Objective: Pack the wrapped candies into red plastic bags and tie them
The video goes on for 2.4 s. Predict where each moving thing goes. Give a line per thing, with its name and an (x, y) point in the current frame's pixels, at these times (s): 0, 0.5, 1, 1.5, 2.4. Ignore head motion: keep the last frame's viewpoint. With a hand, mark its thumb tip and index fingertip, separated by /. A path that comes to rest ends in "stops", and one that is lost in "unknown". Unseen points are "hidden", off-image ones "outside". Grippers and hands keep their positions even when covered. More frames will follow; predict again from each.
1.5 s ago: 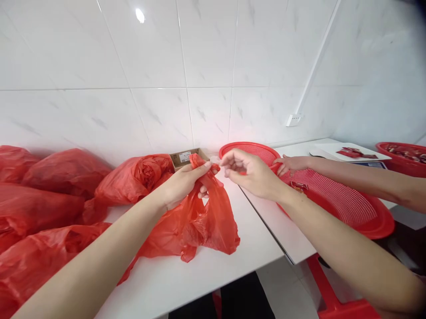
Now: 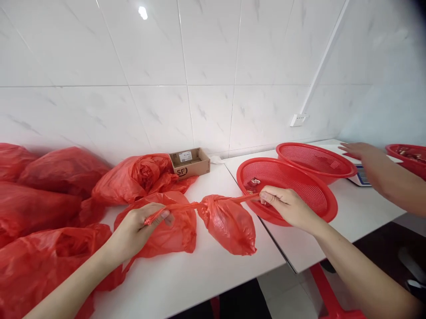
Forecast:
small filled red plastic bag: (228, 224) (233, 257) (231, 261) (233, 254) (235, 250)
left hand: (167, 213)/(168, 226) (214, 250)/(223, 245) (207, 253)/(221, 235) (203, 254)/(214, 240) (210, 250)/(223, 240)
right hand: (263, 193)/(271, 207) (244, 223)/(245, 227) (238, 228)/(236, 230) (249, 228)/(249, 230) (246, 227)/(247, 229)

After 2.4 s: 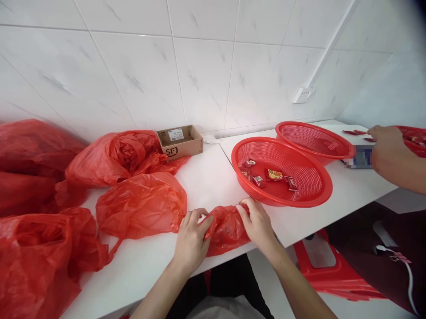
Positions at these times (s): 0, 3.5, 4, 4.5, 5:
empty red plastic bag: (142, 206) (142, 206) (177, 221) (189, 221) (193, 219)
right hand: (237, 208)/(238, 209) (180, 232)/(182, 213) (229, 213)/(223, 215) (193, 224)/(182, 212) (229, 224)/(214, 194)

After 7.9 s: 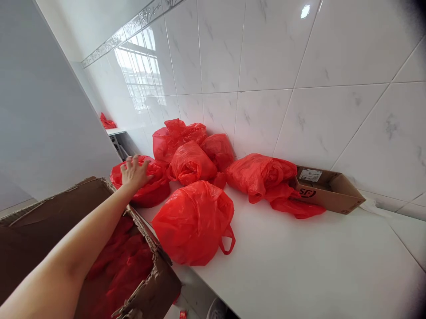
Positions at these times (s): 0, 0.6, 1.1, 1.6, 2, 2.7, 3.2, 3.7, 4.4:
large red bag stuffed with plastic bags: (194, 222) (194, 222) (195, 223) (256, 230) (309, 255) (247, 237) (218, 215) (313, 235) (313, 235)
small red plastic bag with handles: hidden hidden hidden hidden hidden hidden (315, 244) (374, 317) outside

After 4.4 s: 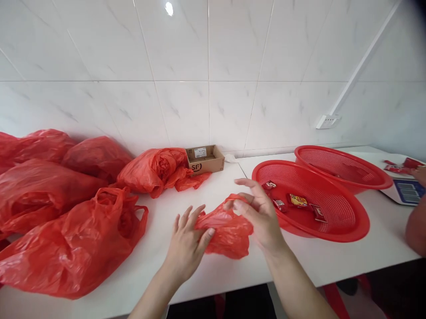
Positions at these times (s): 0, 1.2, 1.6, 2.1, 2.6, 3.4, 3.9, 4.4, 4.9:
small red plastic bag with handles: (226, 230) (213, 225) (223, 237) (224, 232) (226, 228) (224, 229) (217, 230) (214, 232) (213, 232)
small red candy with white lettering: (279, 204) (279, 204) (272, 198) (267, 185) (230, 223) stops
red and yellow candy packet: (298, 201) (298, 201) (298, 201) (298, 201) (298, 201) (285, 182) (208, 230) stops
narrow red and white candy: (320, 219) (320, 219) (320, 219) (320, 219) (320, 219) (320, 219) (320, 219) (299, 206) (271, 189)
left hand: (209, 229)/(211, 241) (169, 230)/(180, 211) (179, 239)/(179, 214) (190, 242)/(185, 216) (196, 241)/(190, 215) (195, 235)/(183, 211) (196, 239)/(181, 212) (187, 241)/(168, 213) unknown

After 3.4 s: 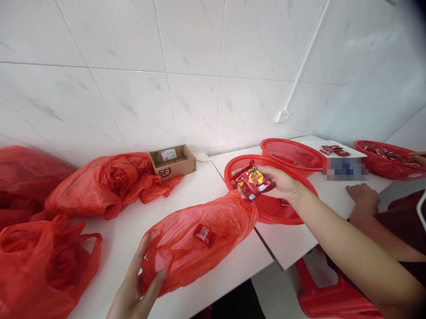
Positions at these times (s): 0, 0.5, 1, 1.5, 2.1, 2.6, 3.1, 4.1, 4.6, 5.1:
small red plastic bag with handles: (198, 241) (191, 246) (188, 248) (187, 248) (185, 247) (183, 249) (184, 250) hidden hidden (189, 255)
red and yellow candy packet: (254, 181) (181, 250) (177, 252) stops
narrow red and white candy: (285, 205) (285, 205) (265, 198) (242, 189) (188, 237) stops
square red and white candy packet: (283, 200) (283, 200) hidden hidden hidden (239, 179) (218, 192) (203, 258) stops
left hand: (163, 260)/(148, 232) (165, 264)/(144, 234) (153, 270)/(126, 240) unknown
right hand: (254, 168)/(238, 180) (191, 242)/(178, 223) (268, 194)/(271, 194) (249, 192)/(244, 179) unknown

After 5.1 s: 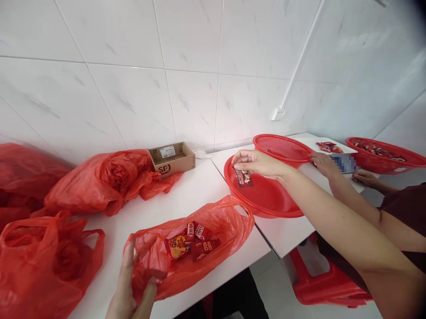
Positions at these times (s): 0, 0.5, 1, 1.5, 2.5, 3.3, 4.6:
small red plastic bag with handles: (192, 246) (189, 253) (187, 256) (168, 249) (167, 254) (161, 256) (149, 294)
left hand: (153, 268)/(129, 238) (150, 276)/(136, 242) (106, 280)/(106, 269) (78, 203)/(71, 177) (143, 171)/(161, 170) (82, 256)/(116, 208) (165, 192)/(176, 219)
right hand: (234, 167)/(235, 164) (202, 219)/(200, 220) (241, 219)/(228, 208) (221, 160)/(217, 153) (185, 166)/(182, 160) (199, 170)/(198, 166) (147, 194)/(149, 189)

